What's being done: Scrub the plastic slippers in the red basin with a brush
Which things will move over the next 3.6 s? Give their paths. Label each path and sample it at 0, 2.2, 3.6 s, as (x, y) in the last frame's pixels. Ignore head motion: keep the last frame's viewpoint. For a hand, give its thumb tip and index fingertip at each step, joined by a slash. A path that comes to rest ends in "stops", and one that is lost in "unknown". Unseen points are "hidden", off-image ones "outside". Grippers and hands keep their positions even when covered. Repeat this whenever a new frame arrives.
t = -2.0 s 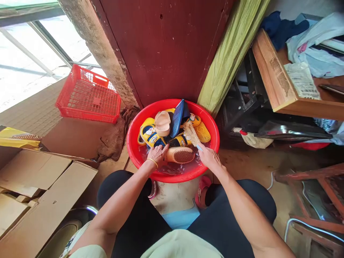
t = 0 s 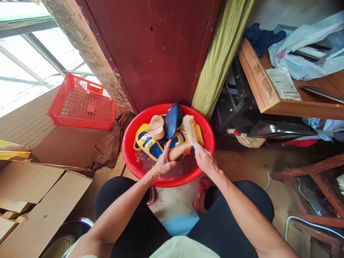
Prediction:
scrub brush with blue handle: (192, 136) (187, 148) (198, 142)
beige plastic sandal: (180, 150) (169, 133) (170, 136)
left hand: (176, 163)/(174, 143) (170, 139)/(165, 134) (170, 149)/(163, 138)
right hand: (196, 153)/(194, 144) (197, 163)/(192, 155) (208, 153)/(204, 146)

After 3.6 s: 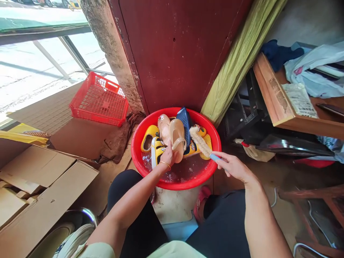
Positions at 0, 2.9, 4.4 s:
scrub brush with blue handle: (205, 148) (187, 147) (190, 153)
beige plastic sandal: (177, 140) hidden (179, 162)
yellow slipper with teal trim: (149, 138) (149, 138) (159, 132)
right hand: (215, 160)/(211, 153) (194, 160)/(190, 152) (199, 158)/(194, 156)

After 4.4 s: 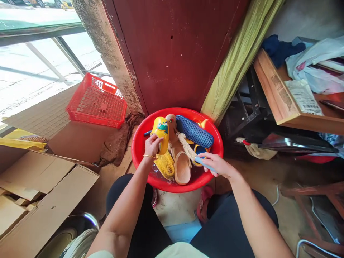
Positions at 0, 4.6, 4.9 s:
scrub brush with blue handle: (192, 154) (186, 138) (189, 134)
yellow slipper with teal trim: (160, 134) hidden (173, 151)
right hand: (202, 160)/(197, 157) (190, 157)/(189, 146) (195, 153)/(193, 143)

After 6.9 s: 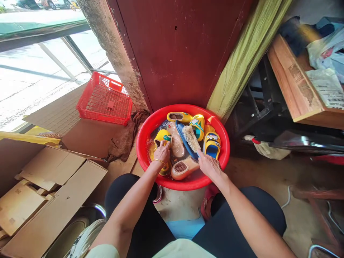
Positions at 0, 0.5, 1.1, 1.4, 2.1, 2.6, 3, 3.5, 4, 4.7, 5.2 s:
scrub brush with blue handle: (193, 143) (198, 138) (190, 158) (192, 149) (187, 142) (184, 152) (185, 153) (181, 156) (201, 140) (196, 143) (204, 135)
beige plastic sandal: (184, 168) (184, 168) (184, 168) (184, 168) (184, 168) (184, 168) (184, 168) (184, 168) (184, 168) (192, 165) (183, 155)
beige plastic sandal with charm: (176, 140) (176, 140) (176, 140) (176, 140) (175, 134) (173, 139) (173, 138) (160, 130) (156, 138) (152, 140) (152, 140)
yellow slipper with teal trim: (163, 140) (159, 145) (157, 142) (159, 143) (161, 151) stops
left hand: (169, 151)/(170, 143) (171, 151)/(170, 143) (171, 144)/(171, 141) (173, 142)/(173, 141) (164, 132)/(164, 131) (166, 135)/(179, 137) (166, 135)/(179, 137) (156, 128)/(165, 128) (151, 130)/(150, 133) (188, 178)/(188, 158) (176, 165)/(176, 149)
right hand: (200, 159)/(197, 149) (204, 155)/(203, 145) (202, 167)/(198, 162) (202, 164)/(199, 154) (194, 150)/(191, 146) (189, 160)/(184, 154) (194, 164)/(188, 157) (193, 169)/(186, 160) (212, 156)/(209, 148) (206, 156)/(203, 149) (211, 150)/(208, 144)

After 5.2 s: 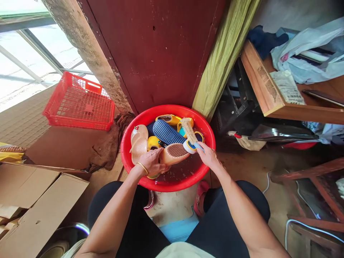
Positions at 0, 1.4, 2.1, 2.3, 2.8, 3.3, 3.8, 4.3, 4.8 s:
scrub brush with blue handle: (191, 135) (180, 136) (172, 139) (189, 129) (179, 145) (177, 155) (171, 162) (204, 141) (198, 138)
beige plastic sandal: (171, 156) (166, 141) (167, 139) (165, 139) (166, 141) (166, 136) (152, 130) (152, 128) (151, 135)
left hand: (165, 167)/(165, 151) (165, 152)/(157, 143) (164, 152)/(157, 141) (162, 148)/(154, 140) (158, 143)/(165, 145) (161, 140)/(164, 141) (149, 137)/(152, 134) (147, 135)/(146, 134) (145, 136)/(147, 140)
right hand: (198, 148)/(196, 143) (187, 153)/(185, 143) (183, 155)/(181, 145) (195, 144)/(194, 136) (186, 155)/(182, 149) (187, 164)/(182, 161) (186, 170)/(179, 164) (212, 151)/(208, 149) (203, 153)/(202, 143)

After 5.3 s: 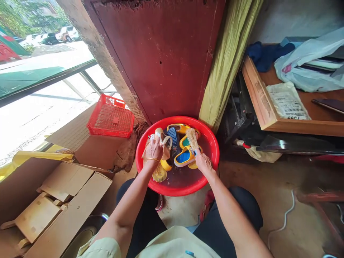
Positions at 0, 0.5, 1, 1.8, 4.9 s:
scrub brush with blue handle: (193, 142) (199, 146) (201, 149) (193, 140) hidden
yellow cartoon slipper with blue insole: (185, 157) (191, 156) (190, 163) hidden (161, 138)
left hand: (167, 146)/(165, 143) (192, 167)/(187, 156) (189, 164)/(180, 158) unknown
right hand: (198, 157)/(198, 149) (204, 160)/(202, 153) (204, 164)/(202, 158) (195, 158)/(197, 150) unknown

